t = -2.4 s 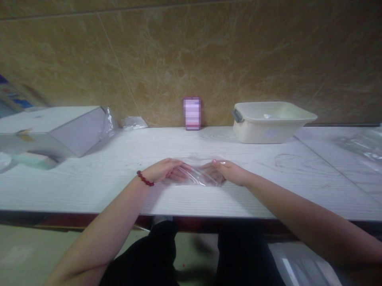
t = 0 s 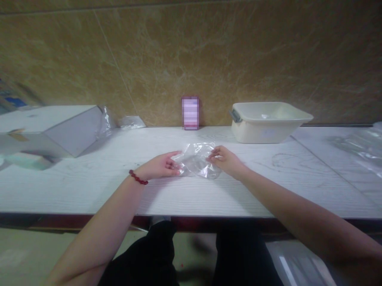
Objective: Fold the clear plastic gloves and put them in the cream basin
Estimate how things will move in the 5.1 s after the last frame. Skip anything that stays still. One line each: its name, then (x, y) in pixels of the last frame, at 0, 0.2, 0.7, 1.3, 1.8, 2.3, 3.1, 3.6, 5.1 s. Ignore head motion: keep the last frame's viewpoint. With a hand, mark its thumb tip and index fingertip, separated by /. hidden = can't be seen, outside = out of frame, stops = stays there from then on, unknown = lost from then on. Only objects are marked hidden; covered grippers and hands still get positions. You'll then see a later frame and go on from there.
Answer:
left hand: (180, 174)/(183, 152) (179, 173)/(180, 150) (177, 159)/(175, 147) (178, 161)/(179, 155) (178, 158)/(177, 151) (179, 156)/(177, 150) (180, 159)/(179, 150) (171, 150)/(171, 145) (202, 176)/(201, 161)
right hand: (209, 159)/(213, 153) (210, 159)/(213, 153) (209, 159)/(211, 154) (209, 157)/(209, 152) (208, 154)/(208, 154) (208, 153)/(209, 154) (213, 154)/(213, 150) stops

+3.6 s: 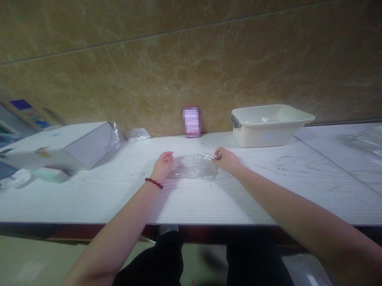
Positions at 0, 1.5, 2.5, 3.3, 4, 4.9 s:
left hand: (175, 159)/(174, 154) (205, 183)/(203, 167) (206, 185)/(209, 172) (206, 186)/(210, 172) (206, 187)/(209, 174) (206, 186)/(207, 170)
right hand: (215, 161)/(215, 156) (216, 159)/(215, 155) (224, 161)/(213, 161) (217, 166)/(220, 170) (218, 179)/(211, 179) (216, 179)/(213, 183)

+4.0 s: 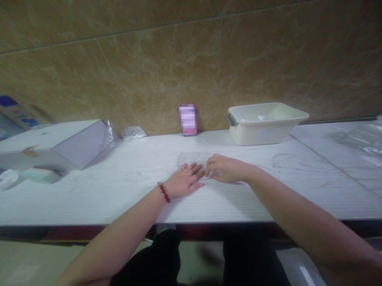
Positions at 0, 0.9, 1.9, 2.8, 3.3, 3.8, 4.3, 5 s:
left hand: (202, 185)/(206, 173) (202, 185)/(204, 169) (176, 161)/(176, 155) (183, 167)/(186, 160) (191, 173)/(193, 162) (190, 171)/(190, 161) (189, 171)/(184, 158) (189, 172)/(182, 158)
right hand: (214, 177)/(207, 178) (212, 177)/(210, 181) (220, 160)/(213, 159) (202, 163)/(203, 154) (199, 166)/(200, 156) (198, 168)/(201, 155) (199, 165)/(203, 154) (200, 168)/(202, 154)

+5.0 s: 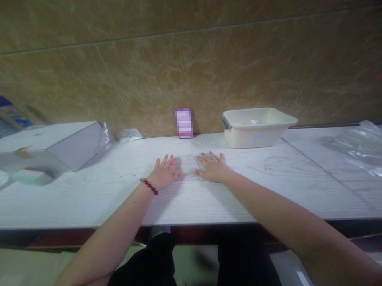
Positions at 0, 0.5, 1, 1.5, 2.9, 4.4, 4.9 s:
left hand: (183, 174)/(177, 160) (198, 180)/(199, 157) (182, 180)/(186, 156) (171, 182)/(174, 157) unknown

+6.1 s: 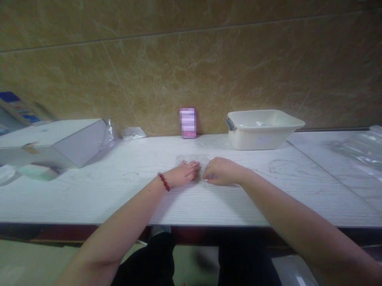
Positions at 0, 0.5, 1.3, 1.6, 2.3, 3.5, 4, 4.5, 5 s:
clear plastic glove: (193, 168) (193, 167) (194, 168) (194, 168) (194, 168) (194, 167) (196, 166) (199, 165) (201, 157)
right hand: (209, 180)/(204, 181) (209, 180)/(206, 181) (208, 179)/(207, 182) (209, 178)/(206, 180) (209, 180)/(205, 182) (209, 177)/(207, 178) (208, 171)/(206, 173) (205, 172)/(202, 167) (212, 152)/(208, 151)

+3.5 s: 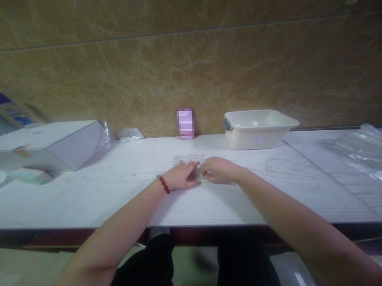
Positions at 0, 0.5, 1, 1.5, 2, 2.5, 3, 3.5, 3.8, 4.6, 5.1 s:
clear plastic glove: (192, 168) (194, 167) (196, 165) (198, 158) (196, 150) (194, 158) (194, 169) stops
left hand: (200, 184)/(201, 164) (195, 177)/(200, 164) (196, 173)/(202, 166) (194, 165)/(197, 166) (187, 155)/(193, 151) (182, 151)/(192, 146) (187, 158)/(195, 156) (187, 160)/(193, 153) stops
right hand: (207, 177)/(205, 178) (205, 171)/(203, 173) (203, 172)/(199, 168) (209, 152)/(205, 152) (216, 143)/(210, 144) (216, 141)/(205, 146) (204, 163)/(201, 159) (205, 163)/(202, 160) (205, 160)/(203, 154) (205, 156)/(206, 150) (204, 162)/(202, 161)

